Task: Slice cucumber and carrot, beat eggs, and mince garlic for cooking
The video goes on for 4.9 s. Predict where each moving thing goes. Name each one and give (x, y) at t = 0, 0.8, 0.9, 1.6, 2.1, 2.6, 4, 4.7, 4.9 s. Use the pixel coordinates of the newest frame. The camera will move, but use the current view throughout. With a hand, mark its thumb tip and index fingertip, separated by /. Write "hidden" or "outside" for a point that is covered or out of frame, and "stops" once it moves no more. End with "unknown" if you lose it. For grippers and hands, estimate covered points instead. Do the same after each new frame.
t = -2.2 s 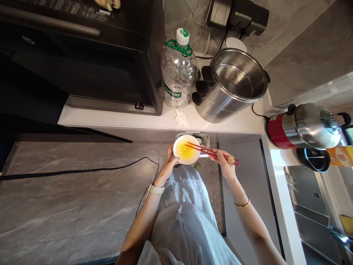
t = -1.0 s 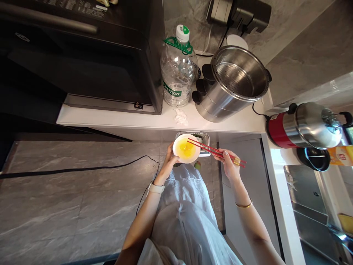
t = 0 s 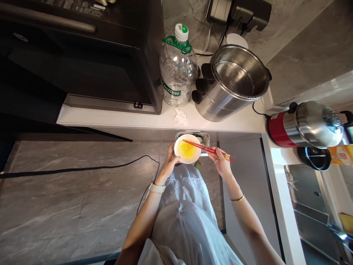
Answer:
white bowl of eggs: (188, 149) (178, 147) (179, 148) (181, 148) (185, 150) (184, 150) (186, 149) stops
pair of red chopsticks: (209, 150) (211, 144) (210, 143) (220, 155) (212, 161) (210, 162) (204, 156) (201, 156) (201, 155)
left hand: (180, 157)/(176, 143) (172, 155)/(168, 143) (172, 156)/(168, 143) (175, 157)/(170, 143) (177, 159)/(174, 145) (177, 159)/(173, 145) (178, 158)/(175, 143) stops
right hand: (217, 148)/(213, 149) (212, 141)/(210, 141) (208, 140)/(207, 140) (227, 152)/(223, 153) (215, 159)/(210, 159) (214, 159)/(209, 159) (210, 154)/(206, 153) stops

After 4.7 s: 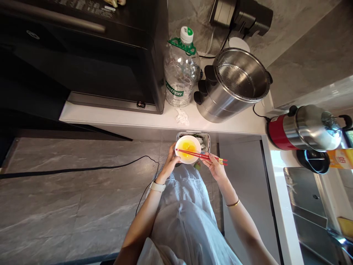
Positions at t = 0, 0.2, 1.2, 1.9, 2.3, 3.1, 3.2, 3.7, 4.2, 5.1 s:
white bowl of eggs: (188, 149) (188, 149) (187, 150) (188, 149) (188, 149) (184, 146) (183, 146) (181, 147) (182, 148) (220, 173)
pair of red chopsticks: (202, 156) (202, 155) (205, 156) (202, 155) (204, 154) (223, 150) (225, 150) (214, 144) (219, 151) (257, 199)
left hand: (180, 157)/(177, 143) (181, 157)/(177, 142) (179, 158)/(176, 143) (180, 157)/(177, 142) (180, 156)/(177, 142) (178, 154)/(174, 141) (176, 153)/(173, 141) (174, 155)/(170, 142) (176, 156)/(172, 143) (212, 176)/(211, 158)
right hand: (210, 154)/(206, 154) (211, 154)/(208, 154) (212, 154)/(208, 153) (210, 153)/(206, 153) (213, 152)/(209, 152) (233, 151)/(230, 151) (235, 150)/(232, 150) (213, 142)/(212, 142) (226, 148)/(220, 149) (264, 201)/(253, 193)

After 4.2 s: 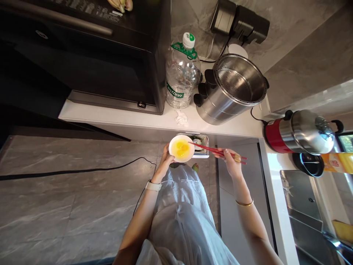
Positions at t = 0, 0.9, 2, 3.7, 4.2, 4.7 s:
white bowl of eggs: (181, 149) (220, 175) outside outside stops
pair of red chopsticks: (217, 152) (254, 200) outside outside outside outside
left hand: (175, 156)/(171, 143) (210, 177)/(210, 160) outside outside outside outside
right hand: (225, 149)/(219, 150) (261, 202)/(250, 194) outside outside outside outside

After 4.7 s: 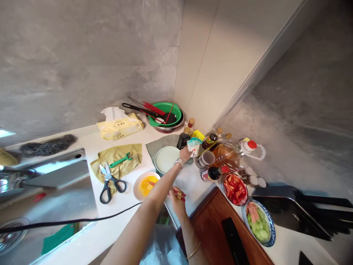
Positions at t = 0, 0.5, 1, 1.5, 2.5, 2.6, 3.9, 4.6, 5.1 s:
pair of red chopsticks: (170, 191) (167, 189) (140, 209) (139, 205) (154, 197) (156, 197) (168, 199) (166, 195) (166, 198)
white and teal salt bag: (194, 146) (159, 164) (119, 210) (123, 213) (115, 207) (116, 207) (124, 202) (124, 198) (127, 203)
left hand: (191, 153)/(190, 150) (158, 167)/(159, 163) (115, 211)/(119, 208) (120, 221)/(111, 208) (122, 214)/(123, 208) (126, 211)/(124, 206) (116, 209)/(117, 211) stops
right hand: (170, 188)/(168, 191) (168, 185)/(166, 185) (131, 205)/(127, 201) (134, 211)/(129, 218) (154, 194)/(150, 193) (156, 194)/(153, 194) (170, 197)/(168, 195) stops

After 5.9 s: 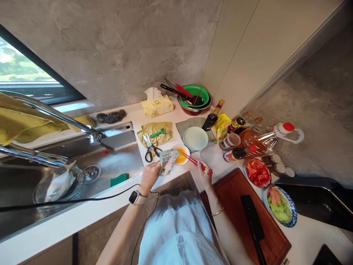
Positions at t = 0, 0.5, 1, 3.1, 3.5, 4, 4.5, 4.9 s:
pair of red chopsticks: (196, 163) (196, 161) (195, 157) (193, 159) (197, 159) (193, 157) stops
white and teal salt bag: (168, 160) (169, 158) (159, 163) (217, 129) (213, 131) stops
left hand: (164, 163)/(163, 166) (164, 161)/(162, 165) (157, 167)/(159, 169) (219, 134)/(215, 127) (172, 156)/(171, 150) (174, 168)/(171, 162) stops
right hand: (199, 162)/(196, 162) (199, 162)/(196, 161) (195, 156)/(194, 157) (197, 157)/(194, 158) (196, 158)/(194, 158) (194, 154)/(193, 154) stops

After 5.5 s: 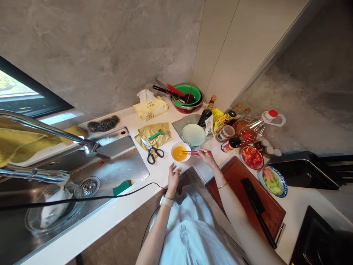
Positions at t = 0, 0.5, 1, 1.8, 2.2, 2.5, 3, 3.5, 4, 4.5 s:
pair of red chopsticks: (196, 152) (198, 153) (201, 161) (192, 159) (187, 152) (185, 150) (194, 156) (195, 154) (202, 161) (207, 158)
right hand: (197, 151)/(195, 151) (200, 151)/(197, 152) (202, 163)/(198, 160) (193, 166)/(189, 161) (187, 159)/(183, 153) (185, 158)/(179, 154) (193, 154)/(190, 153) (197, 150)/(194, 150) (205, 160)/(201, 159) (213, 158)/(212, 159)

